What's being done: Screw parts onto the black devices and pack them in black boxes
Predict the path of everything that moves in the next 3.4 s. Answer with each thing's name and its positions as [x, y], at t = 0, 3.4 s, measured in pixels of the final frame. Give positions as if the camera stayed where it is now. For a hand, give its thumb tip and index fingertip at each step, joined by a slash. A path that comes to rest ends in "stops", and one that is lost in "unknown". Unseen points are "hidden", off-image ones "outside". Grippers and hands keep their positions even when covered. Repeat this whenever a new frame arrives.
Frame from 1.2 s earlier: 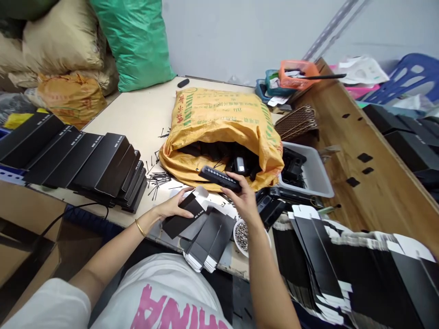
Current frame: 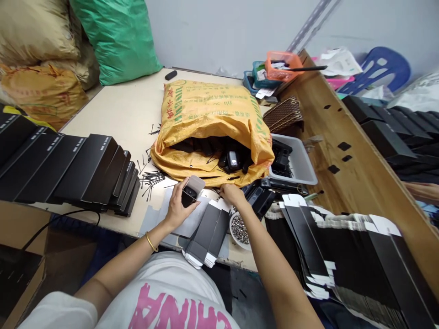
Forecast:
yellow woven sack: [211, 123] [229, 125]
right hand: [223, 190]/[221, 192] [202, 173]/[199, 170]

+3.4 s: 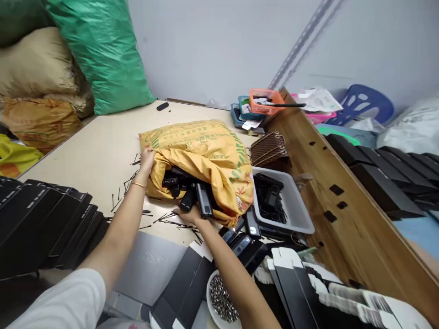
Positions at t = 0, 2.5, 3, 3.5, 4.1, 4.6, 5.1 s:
yellow woven sack: [199, 163] [192, 130] [210, 148] [205, 148] [193, 165] stops
small pile of flat box blanks: [182, 288] [182, 288] [182, 288] [182, 288] [184, 264] [182, 268] [180, 277]
right hand: [176, 211]/[175, 205] [203, 120]/[225, 140] [230, 123]/[236, 127] [221, 170]/[226, 159] [193, 266]/[199, 255] [195, 262]/[198, 243] [187, 295]/[190, 303]

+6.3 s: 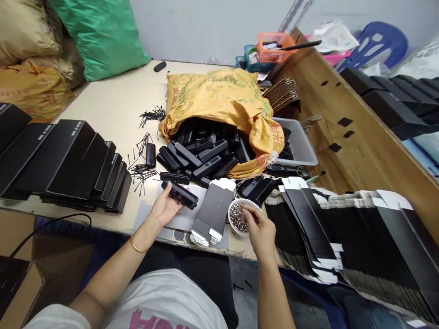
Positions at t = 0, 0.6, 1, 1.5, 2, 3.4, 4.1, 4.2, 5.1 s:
black plastic device: [180, 194] [180, 194] [175, 191] [179, 195] [177, 194] [172, 195] [173, 179] [177, 180] [180, 185]
left hand: [172, 181]/[179, 184] [175, 184]/[179, 182] [174, 187]/[168, 180] [172, 186]/[176, 182] [173, 186]/[176, 181] [169, 191]/[163, 183] [171, 175]/[173, 171] [180, 181]/[178, 173] [131, 188]/[135, 183]
right hand: [241, 208]/[239, 207] [203, 204]/[201, 205] [199, 204]/[196, 207] [201, 205]/[199, 206] [200, 204]/[198, 206] [226, 202]/[224, 202] [207, 185]/[207, 179] [198, 181]/[198, 169] unknown

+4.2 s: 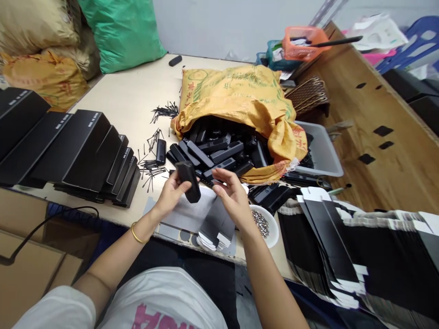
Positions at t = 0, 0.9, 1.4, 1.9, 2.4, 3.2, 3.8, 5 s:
black plastic device: [188, 181] [191, 186] [193, 188] [181, 186] [181, 186] [181, 186] hidden [163, 177]
black cardboard box: [216, 222] [216, 222] [216, 222] [220, 217] [214, 241] [184, 240] [155, 200] [137, 200]
left hand: [192, 182]/[191, 174] [142, 185]/[146, 181] [183, 194]/[182, 182] [207, 215]/[212, 197] [212, 206]/[216, 196] unknown

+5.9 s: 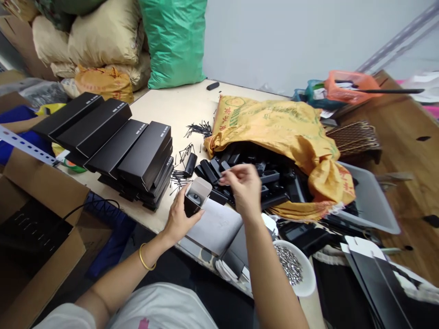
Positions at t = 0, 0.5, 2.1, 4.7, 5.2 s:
black cardboard box: [195, 201] [227, 221] [120, 124] [136, 87] [130, 86]
stack of packed black boxes: [118, 151] [118, 151] [128, 151] [137, 118] [135, 114]
left hand: [202, 209]/[190, 183] [219, 221]/[218, 201] [134, 136]/[128, 106] [123, 131]/[121, 131] [144, 164]/[144, 158]
right hand: [219, 172]/[222, 171] [222, 204]/[224, 196] unknown

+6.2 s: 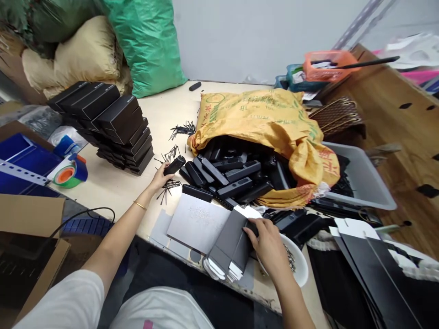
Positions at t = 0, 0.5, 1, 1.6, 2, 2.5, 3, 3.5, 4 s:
black plastic device: [174, 166] [183, 201] [198, 209] [194, 210] [195, 209] [188, 203] [174, 193] [168, 188] [170, 191]
left hand: [174, 175]/[173, 165] [176, 186]/[179, 187] [190, 198]/[197, 195] [185, 200]/[193, 197] [186, 200]/[192, 196] [190, 204]/[186, 196] [174, 183]/[168, 177] [171, 182]/[165, 171] [172, 183]/[166, 173]
right hand: [246, 225]/[247, 219] [271, 250]/[268, 252] [234, 227]/[233, 224] [214, 219]/[213, 220] [215, 222]/[213, 222] [231, 220]/[231, 218] [267, 242]/[267, 246] [268, 243]/[267, 246] [272, 241]/[270, 243]

